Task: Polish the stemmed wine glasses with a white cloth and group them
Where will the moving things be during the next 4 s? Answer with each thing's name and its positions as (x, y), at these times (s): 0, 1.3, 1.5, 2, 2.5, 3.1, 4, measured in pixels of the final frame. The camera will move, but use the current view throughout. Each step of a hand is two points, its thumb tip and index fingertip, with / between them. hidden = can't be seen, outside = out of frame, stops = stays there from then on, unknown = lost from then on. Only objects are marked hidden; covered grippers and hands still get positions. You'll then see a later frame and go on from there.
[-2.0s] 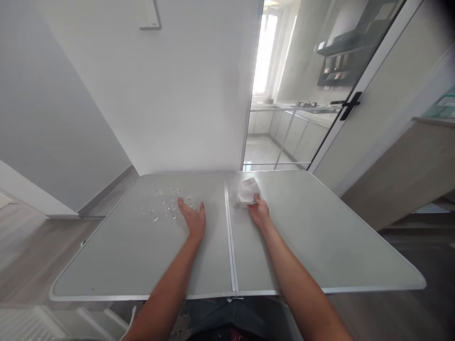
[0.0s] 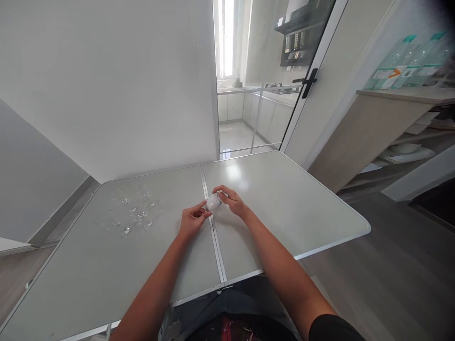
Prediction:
white cloth: (214, 202) (215, 198) (217, 195) (212, 182) (210, 204) (198, 197) (198, 199)
clear stemmed wine glass: (210, 205) (212, 201) (211, 199) (205, 199) (208, 208) (198, 206) (199, 206)
left hand: (210, 211)/(208, 201) (211, 210)/(209, 201) (210, 210)/(207, 199) (206, 204)/(209, 203) (213, 214)/(212, 218) (203, 207)/(198, 205) (204, 209)/(202, 211)
right hand: (220, 193)/(214, 195) (220, 191)/(215, 191) (226, 185)/(220, 180) (212, 195)/(206, 188) (209, 205)/(207, 207) (200, 213)/(192, 206) (202, 210)/(193, 202)

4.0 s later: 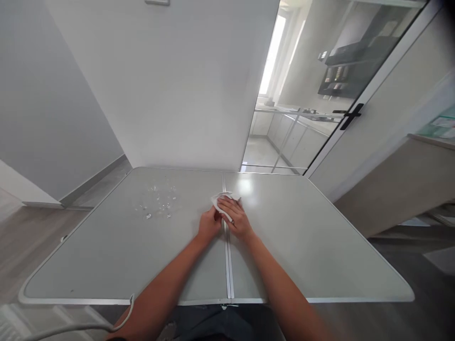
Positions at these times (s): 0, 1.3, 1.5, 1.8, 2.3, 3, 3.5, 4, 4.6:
white cloth: (222, 204) (224, 213) (223, 210) (225, 222) (224, 222) (226, 215) (227, 208) (229, 207) (231, 206)
clear stemmed wine glass: (221, 210) (214, 206) (216, 205) (218, 207) (217, 207) (217, 206) (212, 203) stops
left hand: (223, 215)/(220, 216) (217, 204)/(213, 198) (222, 209)/(217, 199) (215, 204)/(221, 202) (216, 203)/(219, 200) (216, 205)/(216, 197) (211, 202)/(210, 195) (222, 207)/(212, 198) (219, 205)/(211, 196)
right hand: (223, 215)/(216, 205) (226, 213)/(221, 214) (219, 217)/(221, 207) (224, 212)/(221, 219) (222, 213)/(220, 220) (220, 215)/(224, 216) (228, 210)/(224, 206) unknown

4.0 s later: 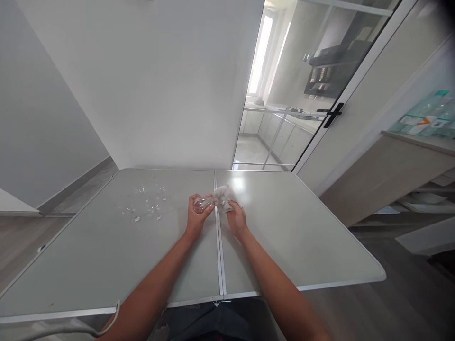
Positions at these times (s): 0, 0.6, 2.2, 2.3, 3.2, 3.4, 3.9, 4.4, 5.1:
white cloth: (220, 206) (222, 204) (224, 205) (223, 206) (220, 217) (221, 215) (240, 215) (246, 203) (187, 225)
clear stemmed wine glass: (204, 203) (203, 202) (206, 203) (206, 203) (211, 205) (211, 207) (242, 193) (246, 190) (244, 188)
left hand: (213, 207)/(203, 198) (210, 204)/(202, 196) (213, 207)/(204, 197) (213, 207)/(205, 197) (218, 211)/(210, 199) (220, 213)/(212, 200) (218, 209)/(213, 202) (217, 207)/(217, 210) (209, 204)/(213, 208)

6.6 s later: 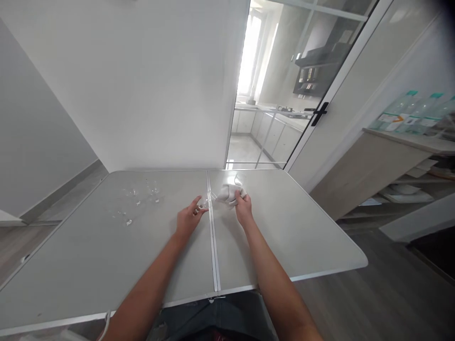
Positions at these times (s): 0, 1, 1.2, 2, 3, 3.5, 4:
white cloth: (230, 194) (217, 206) (219, 205) (217, 206) (218, 211) (227, 203) (234, 189)
clear stemmed wine glass: (208, 201) (214, 208) (215, 207) (213, 208) (215, 213) (220, 208) (214, 204)
left hand: (206, 208)/(201, 198) (209, 216)/(210, 205) (210, 213)/(209, 203) (210, 214)/(209, 203) (211, 217)/(216, 214) (215, 216)/(216, 206) (212, 212)/(209, 201)
right hand: (235, 190)/(232, 191) (221, 203)/(216, 196) (226, 197)/(221, 190) (225, 198)/(219, 194) (224, 204)/(219, 197) (232, 194)/(230, 188) (242, 194)/(242, 184)

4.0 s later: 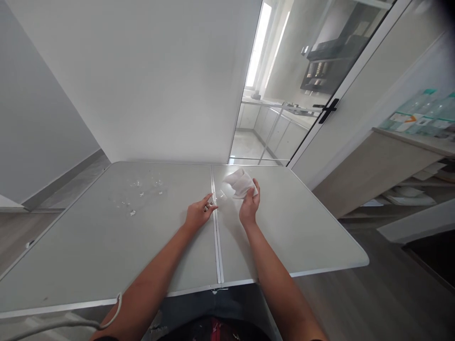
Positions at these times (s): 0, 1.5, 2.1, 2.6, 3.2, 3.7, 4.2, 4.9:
white cloth: (240, 183) (210, 192) (223, 197) (227, 192) (211, 207) (214, 211) (214, 209) (208, 206)
clear stemmed wine glass: (218, 198) (211, 199) (214, 195) (221, 200) (201, 193) (206, 198) (204, 196) (201, 196)
left hand: (216, 206)/(213, 194) (210, 205)/(208, 206) (213, 202)/(205, 208) (218, 207)/(211, 209) (201, 195)/(194, 183) (203, 195)/(203, 185) (201, 195)/(201, 185) (202, 195)/(199, 186)
right hand: (248, 189)/(248, 178) (214, 205)/(207, 198) (228, 190)/(222, 194) (229, 190)/(223, 188) (218, 196)/(206, 200) (213, 205)/(210, 208) (213, 202)/(210, 208) (207, 207)/(210, 205)

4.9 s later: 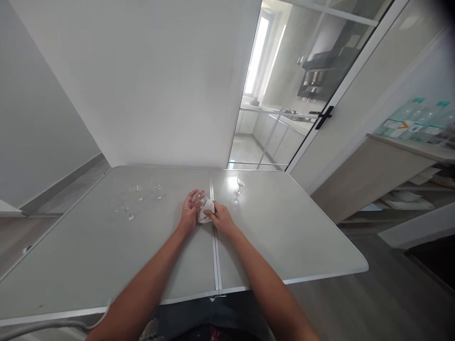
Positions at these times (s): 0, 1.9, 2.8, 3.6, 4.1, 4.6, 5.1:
white cloth: (206, 211) (212, 207) (212, 209) (210, 211) (212, 213) (212, 212) (257, 196)
clear stemmed wine glass: (200, 201) (196, 202) (192, 200) (189, 200) (185, 199) (204, 203) (254, 191)
left hand: (200, 200)/(198, 191) (206, 203)/(194, 197) (204, 201)/(192, 197) (203, 200)/(191, 196) (193, 196)/(182, 194) (210, 204)/(205, 197) (210, 203)/(209, 201)
right hand: (205, 212)/(208, 210) (214, 203)/(209, 200) (214, 207)/(213, 205) (213, 208)/(212, 207) (216, 210)/(211, 207) (207, 211)/(206, 210) (251, 190)/(251, 188)

